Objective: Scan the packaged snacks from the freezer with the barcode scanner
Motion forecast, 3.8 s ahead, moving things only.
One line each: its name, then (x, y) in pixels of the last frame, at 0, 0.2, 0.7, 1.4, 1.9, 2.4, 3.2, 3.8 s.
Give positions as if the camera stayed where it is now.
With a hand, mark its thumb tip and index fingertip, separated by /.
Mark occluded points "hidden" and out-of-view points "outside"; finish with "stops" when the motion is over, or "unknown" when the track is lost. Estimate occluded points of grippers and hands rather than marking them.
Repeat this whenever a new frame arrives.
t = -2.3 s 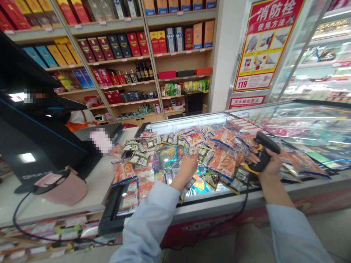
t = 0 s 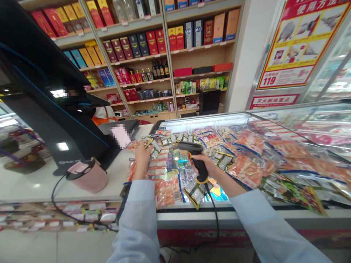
black and yellow barcode scanner: (196, 159) (196, 162) (194, 164) (194, 165) (198, 160) (253, 144) (312, 155) (311, 152)
olive green snack packet: (154, 148) (158, 149) (161, 150) (160, 151) (158, 150) (186, 143) (264, 143) (269, 141)
left hand: (152, 145)/(149, 143) (156, 144)/(152, 141) (158, 144)/(156, 141) (158, 144)/(155, 141) (157, 143)/(154, 140) (187, 135)/(185, 129) (250, 133)/(244, 127) (254, 134)/(253, 131)
right hand: (192, 157)/(189, 157) (191, 161)/(189, 163) (189, 164)/(188, 166) (189, 164)/(190, 166) (194, 158)/(190, 159) (253, 140)/(243, 139) (313, 151)/(302, 151) (310, 147)/(295, 148)

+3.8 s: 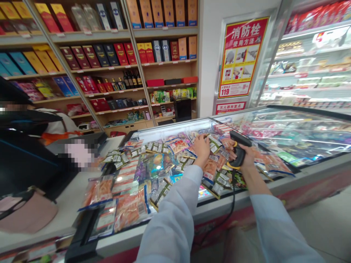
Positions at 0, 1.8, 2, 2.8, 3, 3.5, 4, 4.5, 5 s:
black and yellow barcode scanner: (239, 148) (177, 150) (175, 151) (166, 160) (166, 160) (167, 159) (189, 146) (247, 157) (247, 154)
olive green snack packet: (214, 143) (221, 147) stops
olive green snack packet: hidden (156, 149) (153, 149) (135, 147) (135, 147) (135, 148) (148, 138) (194, 158) (202, 151)
left hand: (207, 138)/(207, 135) (158, 154)/(156, 150) unknown
right hand: (238, 144)/(231, 146) (174, 147)/(173, 150) (172, 148)/(170, 151) (162, 158)/(162, 161) (163, 158)/(162, 161) (163, 158)/(162, 161) (186, 144)/(184, 147) (243, 154)/(240, 154) (245, 151)/(242, 150)

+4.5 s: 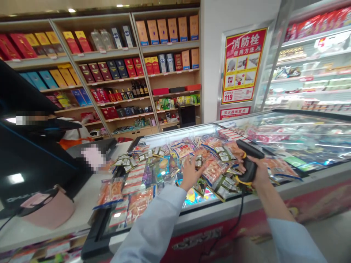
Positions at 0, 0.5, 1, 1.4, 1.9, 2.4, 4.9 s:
black and yellow barcode scanner: (250, 160) (250, 158) (254, 153) (209, 143) (185, 151) (183, 154) (180, 159)
olive green snack packet: (199, 161) (206, 155) (209, 153) (206, 153) (203, 153) stops
clear packet of orange snacks: (184, 149) (184, 149) (184, 149) (184, 149) (178, 151) (169, 152) hidden
left hand: (203, 166)/(196, 154) (221, 167)/(209, 153) (218, 158)/(207, 147) (168, 148)/(164, 143) (182, 161)/(178, 150) (165, 157)/(164, 157) unknown
right hand: (246, 157)/(243, 157) (249, 155)/(245, 154) (251, 148)/(250, 150) (207, 141)/(204, 141) (182, 150)/(181, 152) (180, 151)/(179, 153) (178, 158)/(175, 160)

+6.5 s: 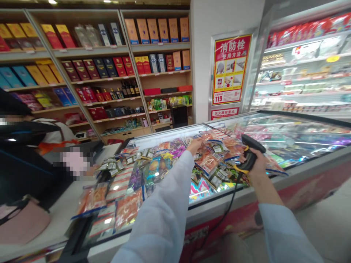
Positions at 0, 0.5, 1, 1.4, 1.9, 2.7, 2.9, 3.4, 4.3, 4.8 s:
black and yellow barcode scanner: (251, 153) (201, 139) (172, 156) (172, 155) (170, 157) (189, 145) (211, 137) (259, 144) (248, 143) (183, 144)
clear packet of orange snacks: hidden (161, 146) (161, 146) (160, 147) (149, 136) (152, 127) (170, 120) (207, 131) hidden hidden
left hand: (205, 138)/(206, 140) (158, 139)/(159, 140) (158, 153)/(156, 152) (155, 150)/(156, 151) (145, 147)/(146, 148) (149, 138)/(150, 139) (163, 131)/(162, 132) (202, 131)/(202, 133) (156, 121)/(160, 126) unknown
right hand: (248, 149)/(246, 150) (199, 137)/(196, 137) (170, 152)/(170, 154) (169, 152)/(169, 153) (165, 155)/(166, 159) (186, 143)/(183, 145) (209, 134)/(206, 135) (258, 140)/(255, 140) (247, 139)/(243, 138) (182, 141)/(180, 141)

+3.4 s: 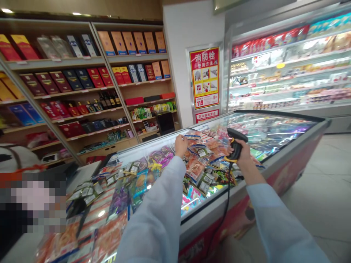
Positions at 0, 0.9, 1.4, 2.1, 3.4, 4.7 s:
black and yellow barcode scanner: (237, 144) (227, 144) (166, 155) (145, 184) (144, 184) (150, 172)
olive green snack packet: hidden hidden (96, 187) (87, 191) (96, 175) (74, 177)
left hand: (186, 137)/(185, 139) (136, 133)/(142, 138) unknown
right hand: (235, 141)/(232, 140) (225, 141)/(222, 140) (164, 151)/(163, 152) (141, 180)/(141, 184) (138, 183)/(138, 186) (148, 169)/(145, 171)

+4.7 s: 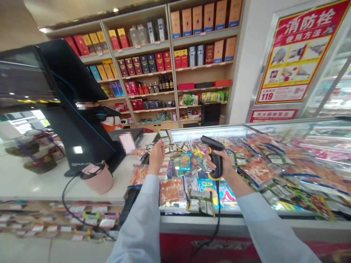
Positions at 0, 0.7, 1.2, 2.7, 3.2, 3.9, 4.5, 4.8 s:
black and yellow barcode scanner: (215, 155) outside outside (276, 144) (202, 153) (199, 158) stops
olive green snack packet: (165, 137) (282, 134) (279, 137) hidden hidden hidden hidden hidden
clear packet of orange snacks: (139, 176) (139, 176) (139, 176) (139, 176) (141, 176) (159, 153) (167, 148) (167, 149)
left hand: (163, 146)/(163, 143) (253, 138)/(259, 134) (265, 136)/(268, 134) (194, 121)/(195, 118) (144, 169)/(133, 154) (160, 155)/(157, 145) (167, 152)/(164, 141) (167, 152)/(163, 141)
right hand: (213, 151)/(209, 152) outside outside (277, 142)/(272, 141) (201, 151)/(200, 152) (196, 154)/(194, 157) stops

